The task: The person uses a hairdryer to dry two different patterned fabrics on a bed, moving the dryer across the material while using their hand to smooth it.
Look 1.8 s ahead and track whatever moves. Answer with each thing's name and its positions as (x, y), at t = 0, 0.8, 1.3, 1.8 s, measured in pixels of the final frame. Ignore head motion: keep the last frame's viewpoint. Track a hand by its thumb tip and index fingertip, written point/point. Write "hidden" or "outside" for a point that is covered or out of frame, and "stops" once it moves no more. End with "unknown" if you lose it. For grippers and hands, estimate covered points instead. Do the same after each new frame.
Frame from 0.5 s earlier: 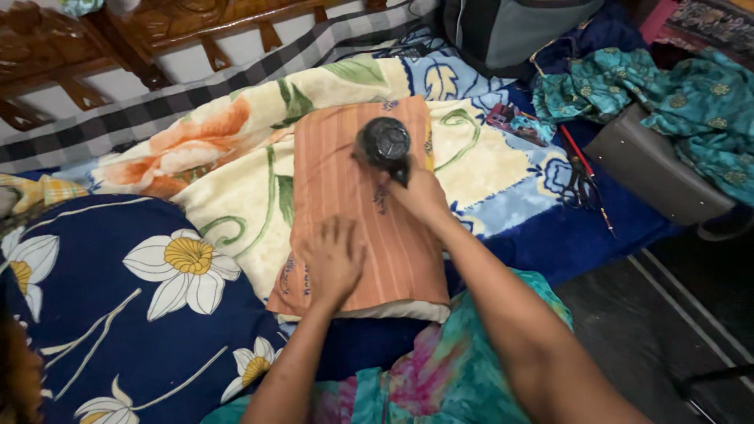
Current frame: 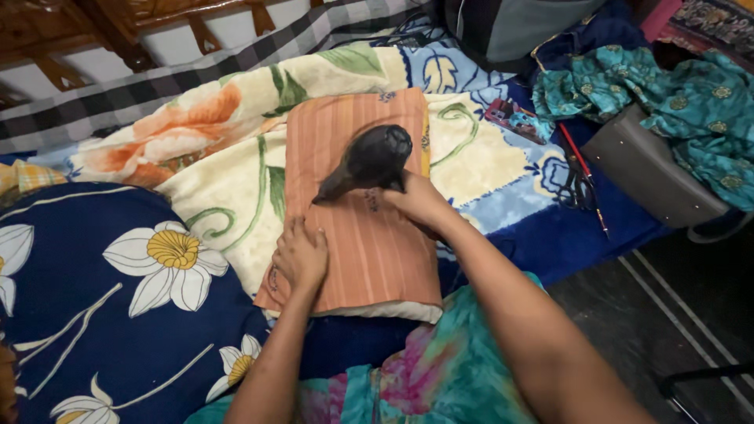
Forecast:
black hairdryer: (372, 163) (298, 207) (234, 231) (233, 234)
folded orange striped fabric: (357, 210) (357, 210) (358, 202) (484, 95)
left hand: (322, 232)/(299, 217) (338, 214)/(335, 211) (263, 226)/(269, 231) (258, 231)/(264, 234)
right hand: (385, 193)/(386, 180) (347, 258)/(332, 215) (389, 181)/(394, 181) (544, 87)/(547, 68)

